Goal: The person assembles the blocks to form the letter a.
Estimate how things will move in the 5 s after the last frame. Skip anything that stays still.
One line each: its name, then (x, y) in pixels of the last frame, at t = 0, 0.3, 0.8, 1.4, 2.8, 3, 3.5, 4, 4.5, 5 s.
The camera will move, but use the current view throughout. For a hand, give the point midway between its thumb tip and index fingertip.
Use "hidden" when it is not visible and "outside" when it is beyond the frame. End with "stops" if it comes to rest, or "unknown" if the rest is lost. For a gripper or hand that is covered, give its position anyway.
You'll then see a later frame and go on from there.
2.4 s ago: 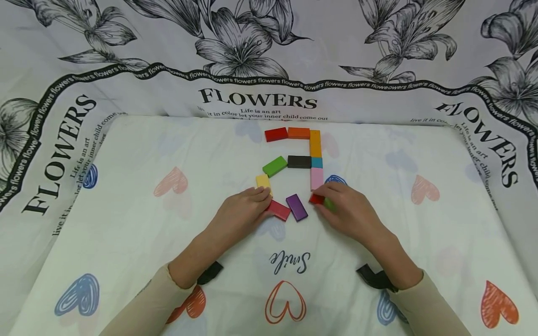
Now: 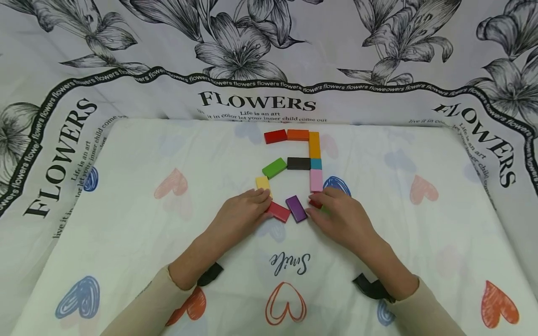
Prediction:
purple block: (296, 209) (296, 207) (295, 208) (295, 207) (298, 217) (299, 219) (298, 218) (297, 218) (298, 217) hidden
right hand: (302, 207) (292, 212) (287, 212) (290, 210) (298, 220) stops

